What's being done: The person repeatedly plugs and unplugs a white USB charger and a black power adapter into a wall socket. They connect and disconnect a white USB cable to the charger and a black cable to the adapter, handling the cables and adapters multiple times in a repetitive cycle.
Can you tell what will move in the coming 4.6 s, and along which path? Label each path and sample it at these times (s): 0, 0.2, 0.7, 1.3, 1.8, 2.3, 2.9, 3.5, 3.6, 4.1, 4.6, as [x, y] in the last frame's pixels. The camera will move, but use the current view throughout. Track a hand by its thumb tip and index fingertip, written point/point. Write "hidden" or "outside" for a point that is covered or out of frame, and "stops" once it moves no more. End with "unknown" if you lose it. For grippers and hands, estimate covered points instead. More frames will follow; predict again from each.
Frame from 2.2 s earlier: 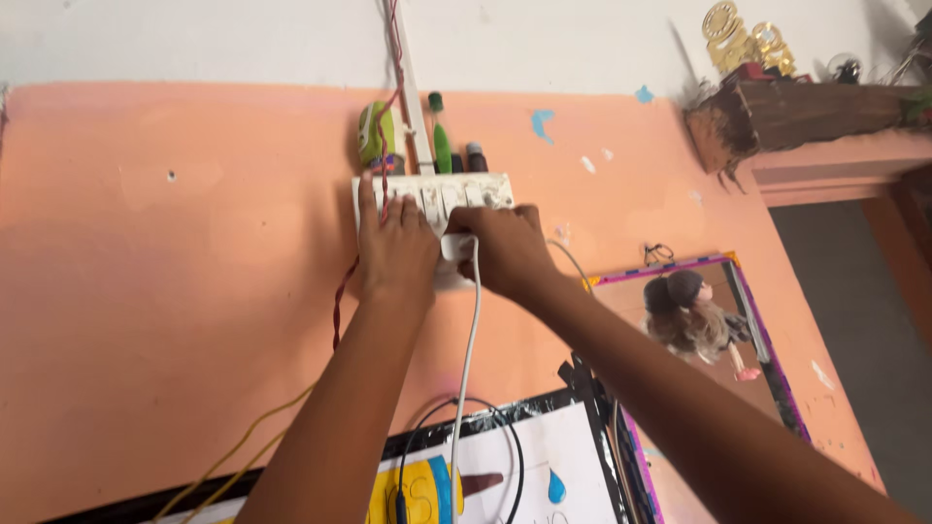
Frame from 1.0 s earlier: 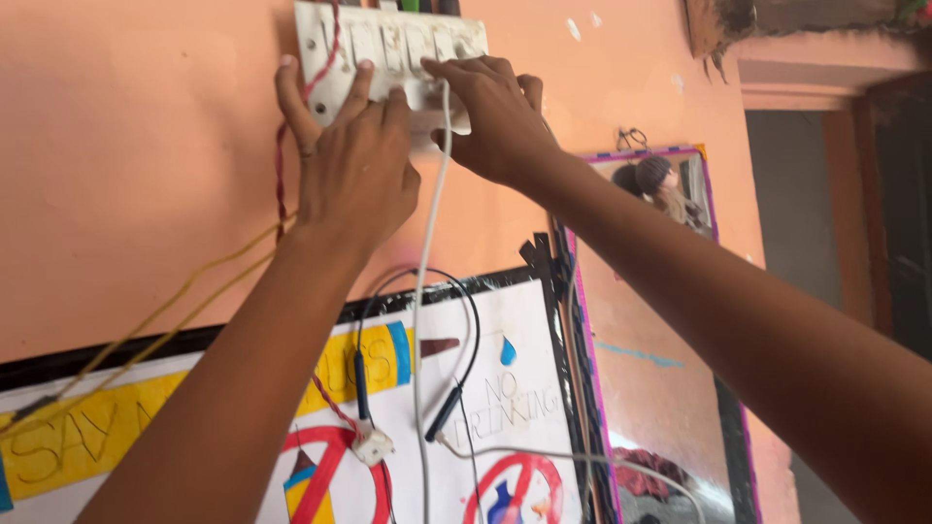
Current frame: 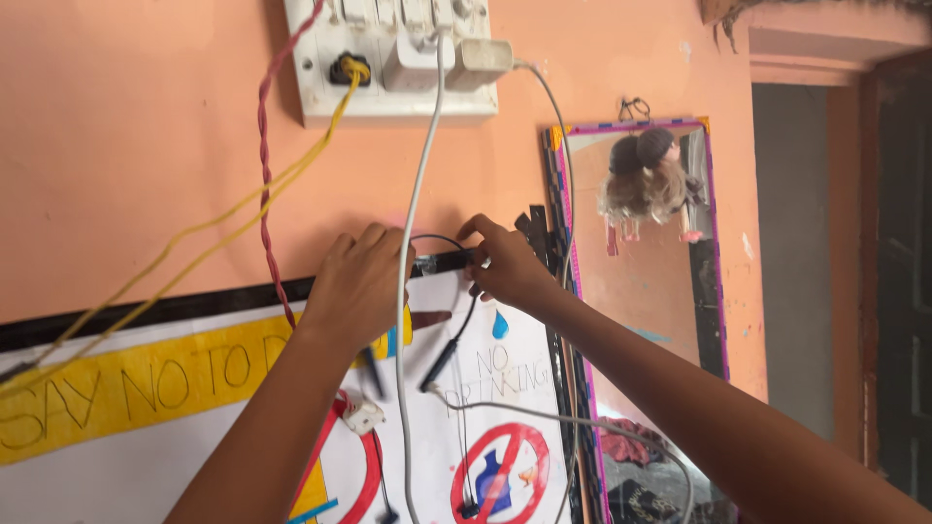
white USB charger with cable: [418, 61] [418, 61] [418, 61] [439, 292] [454, 388] [438, 377] [453, 450] outside outside outside outside
dark blue neckband earphones: [434, 239] [434, 234] [409, 236] [335, 314] [331, 314] [320, 312] [330, 420] outside outside outside outside
left hand: [394, 288]/[399, 273] [396, 287]/[403, 262] [378, 278]/[400, 276] [423, 340]/[436, 340] [390, 329]/[425, 332] [386, 327]/[410, 342] [406, 396]/[422, 396] [455, 491]/[464, 487] [457, 501]/[466, 503] outside outside
right hand: [474, 268]/[463, 241] [467, 257]/[461, 247] [458, 207]/[455, 197] [426, 347]/[420, 279] [425, 374]/[415, 362] [411, 386]/[403, 354] [436, 435]/[433, 397] [461, 492]/[450, 469] [464, 503]/[451, 483] outside outside

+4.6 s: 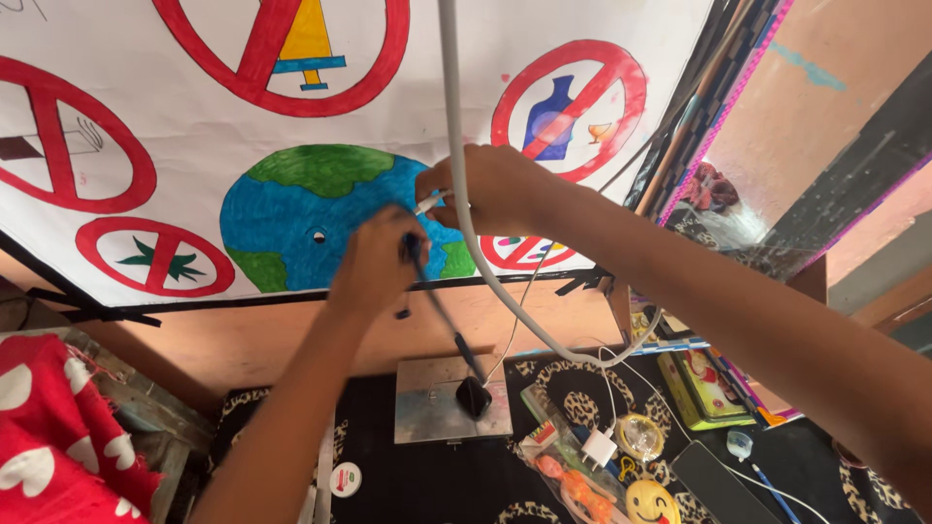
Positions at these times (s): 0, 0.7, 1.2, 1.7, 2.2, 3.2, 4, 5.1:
white USB charger with cable: [475, 247] [439, 228] [393, 87] hidden hidden hidden hidden hidden
dark blue neckband earphones: [433, 298] [426, 418] hidden hidden hidden hidden hidden hidden
left hand: [426, 248]/[419, 241] [398, 337]/[409, 309] [339, 47]/[384, 36] unknown
right hand: [443, 218]/[421, 203] [418, 217]/[398, 205] [398, 109]/[385, 63] [466, 190]/[454, 170] [435, 177]/[427, 169] unknown

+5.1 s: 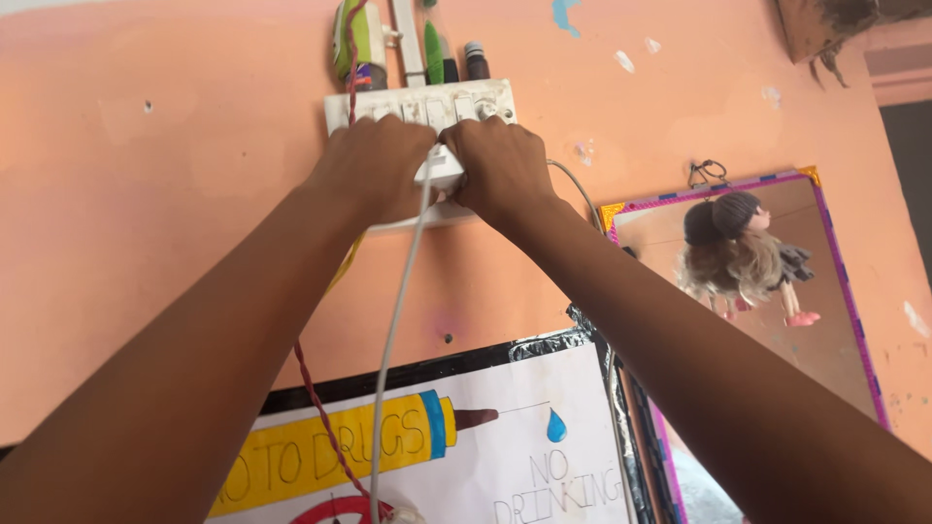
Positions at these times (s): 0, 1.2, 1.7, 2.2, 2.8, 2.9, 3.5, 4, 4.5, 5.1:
white USB charger with cable: [440, 167] [388, 192] [522, 447] outside outside outside outside outside outside outside
left hand: [430, 192]/[414, 159] [402, 222]/[349, 203] [359, 317]/[341, 296] [406, 480]/[448, 444] outside outside outside outside outside outside
right hand: [457, 195]/[452, 162] [412, 205]/[407, 185] unknown

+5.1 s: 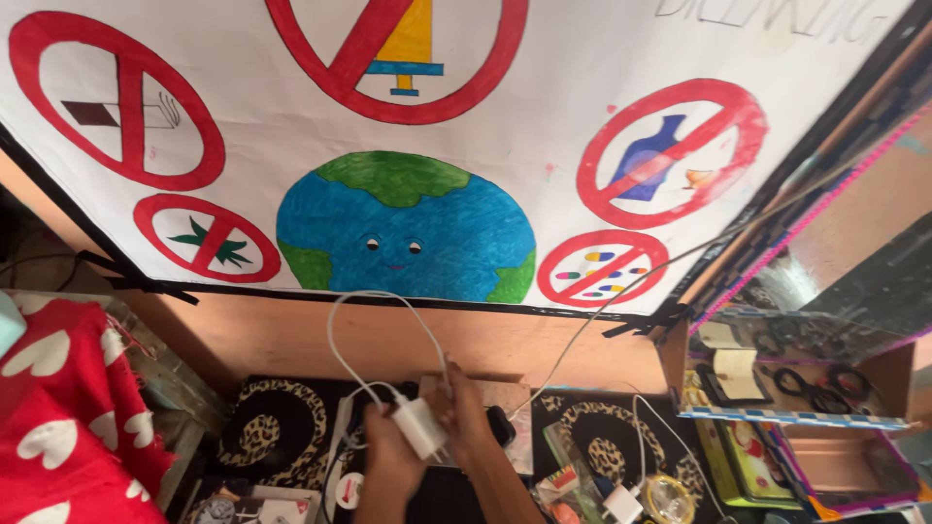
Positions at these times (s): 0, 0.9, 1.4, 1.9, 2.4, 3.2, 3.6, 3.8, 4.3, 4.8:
white USB charger with cable: [419, 428] [444, 429] [460, 460] stops
beige charger with cable: [641, 279] [641, 279] [640, 292] [588, 313] [623, 278] [697, 342] [738, 376] [733, 374] [645, 325] [618, 321]
black earbuds case: [501, 426] [501, 426] [501, 426] [495, 408] [489, 388] [468, 354] [477, 374] [488, 379] [496, 386] [484, 403]
left hand: [383, 406]/[417, 399] [399, 391]/[424, 392] [443, 380]/[457, 373] [452, 384]/[465, 373] [484, 366]/[495, 374] [489, 351]/[477, 324] [526, 361]/[501, 342] [542, 364]/[513, 357] [520, 382]/[499, 372] [484, 397]/[475, 380]
right hand: [453, 360]/[439, 374] [478, 370]/[476, 365] [539, 393]/[564, 387] [563, 378]/[555, 369] [579, 330]/[567, 313] [529, 345]/[515, 349] [535, 344]/[523, 366] [543, 342]/[526, 364] [558, 324]/[541, 331] [521, 328]/[506, 345]

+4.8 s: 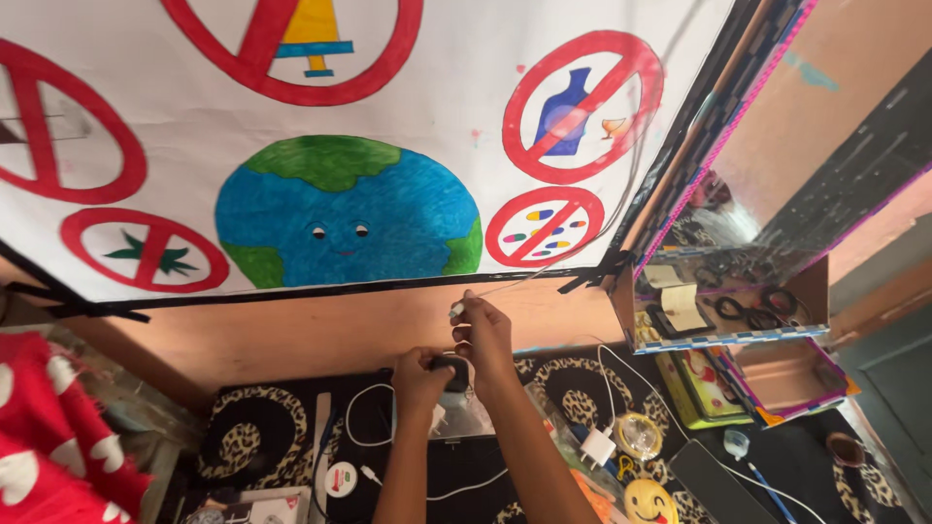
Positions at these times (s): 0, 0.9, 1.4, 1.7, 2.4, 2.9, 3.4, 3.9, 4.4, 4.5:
beige charger with cable: [546, 268] [533, 286] [503, 249] [504, 195] [544, 114] outside hidden hidden hidden hidden
black earbuds case: [450, 374] [466, 388] [457, 400] [452, 406] hidden hidden hidden hidden hidden hidden
left hand: [450, 369]/[440, 354] [440, 347]/[446, 348] [457, 285]/[484, 301] [464, 228]/[476, 253] [440, 189]/[468, 207] outside outside unknown
right hand: [467, 294]/[456, 313] [474, 326]/[463, 342] [447, 399]/[440, 408] [448, 410]/[445, 408] [555, 179]/[494, 239] [606, 134]/[529, 189] unknown

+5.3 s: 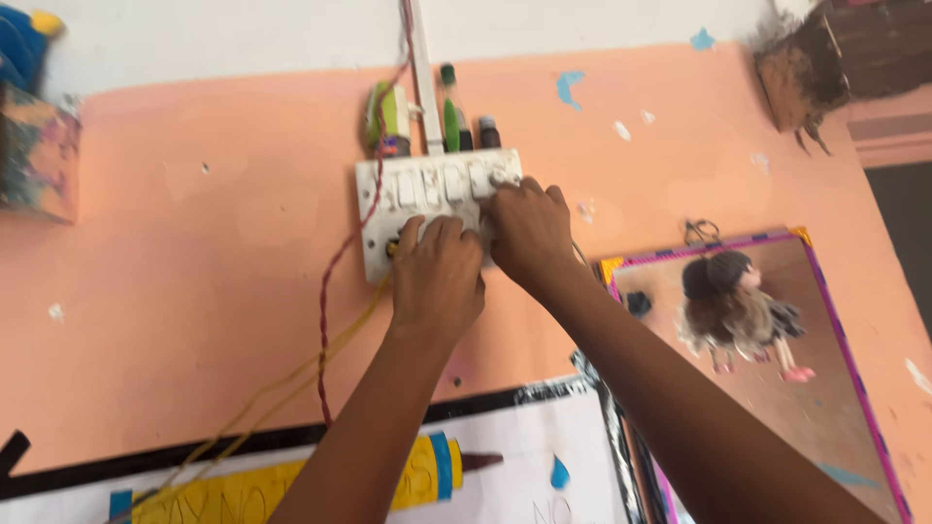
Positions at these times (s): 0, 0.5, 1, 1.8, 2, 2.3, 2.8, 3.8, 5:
beige charger with cable: [491, 221] [486, 217] [499, 225] [504, 222] [508, 220] [513, 218] [491, 391] outside outside
left hand: [464, 274]/[467, 249] [448, 235]/[439, 161] [483, 250]/[484, 220] [487, 238]/[488, 216] [491, 239]/[492, 209] [497, 247]/[486, 209] [503, 410]/[486, 380] outside outside
right hand: [504, 238]/[490, 225] [494, 232]/[488, 213] [504, 247]/[492, 216] [507, 242]/[497, 216] [510, 243]/[496, 211] [517, 254]/[513, 222] [509, 402]/[502, 368] [492, 477]/outside outside

